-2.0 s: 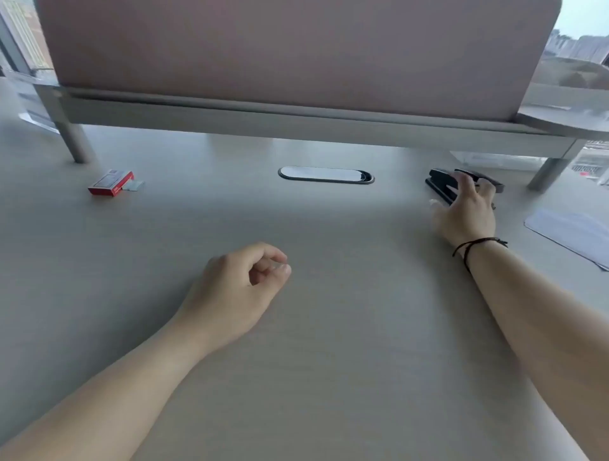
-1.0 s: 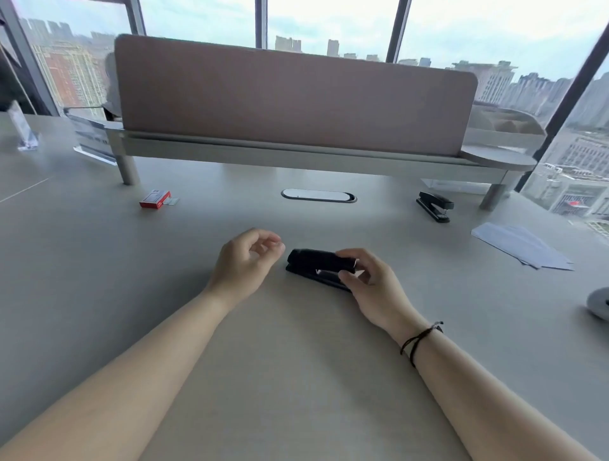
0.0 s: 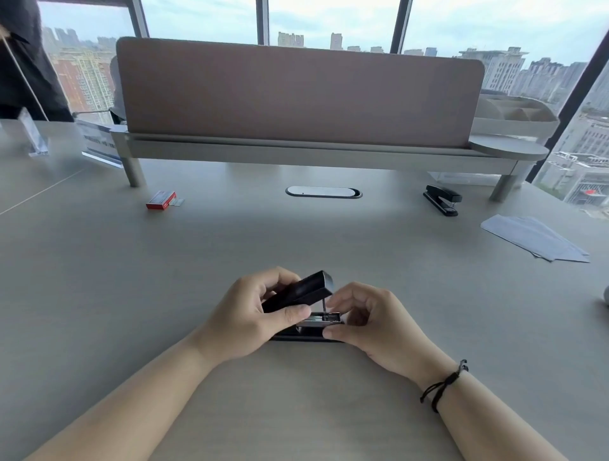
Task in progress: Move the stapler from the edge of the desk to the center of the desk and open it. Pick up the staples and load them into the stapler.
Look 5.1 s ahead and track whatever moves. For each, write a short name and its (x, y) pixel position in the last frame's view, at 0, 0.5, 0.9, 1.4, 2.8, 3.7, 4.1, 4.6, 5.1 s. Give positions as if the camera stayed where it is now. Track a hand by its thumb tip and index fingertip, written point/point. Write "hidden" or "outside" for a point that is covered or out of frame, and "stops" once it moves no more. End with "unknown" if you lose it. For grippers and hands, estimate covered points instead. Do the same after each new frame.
black stapler: (303, 314) (284, 321) (267, 325) (261, 326) hidden (277, 330) stops
silver strip of staples: (178, 202) (178, 202) (178, 202) (178, 202) (183, 202) (314, 268) (318, 266) (305, 305) (307, 315)
left hand: (307, 309)/(307, 296) (252, 300)/(253, 288) (214, 334)/(220, 311) (222, 316)/(227, 297) (157, 227)/(160, 238) (283, 277)/(278, 262) (316, 267)/(309, 263) (299, 313)/(303, 310) (305, 325)/(303, 316)
right hand: (325, 333)/(328, 311) (327, 331)/(331, 318) (329, 332)/(333, 319) (320, 329)/(327, 314) (178, 205)/(185, 202) (325, 268)/(308, 269) (326, 263)/(315, 281) (309, 317)/(308, 299) (310, 325)/(310, 316)

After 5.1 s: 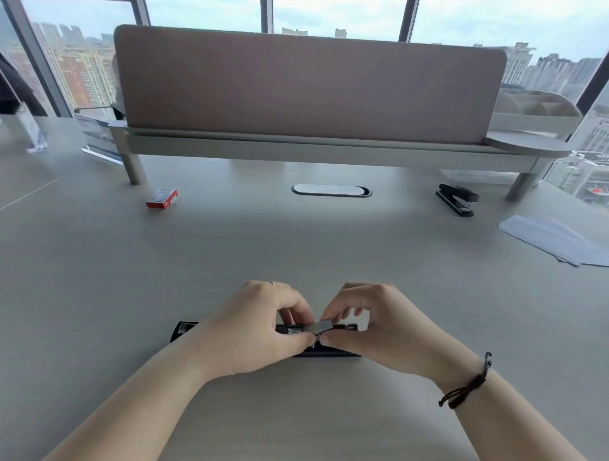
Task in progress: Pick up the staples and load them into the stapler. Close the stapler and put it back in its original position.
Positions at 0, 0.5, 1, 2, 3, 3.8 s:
black stapler: (287, 338) (287, 338) (290, 337) (278, 336) (320, 326) (320, 329)
left hand: (316, 338)/(314, 327) (320, 336)/(314, 327) (315, 343)/(318, 333) (223, 351)/(232, 329) (328, 340)/(330, 314) (327, 342)/(329, 317)
right hand: (322, 337)/(321, 327) (321, 338)/(324, 328) (328, 346)/(328, 331) (325, 350)/(337, 339) (329, 354)/(325, 321) (329, 337)/(332, 318)

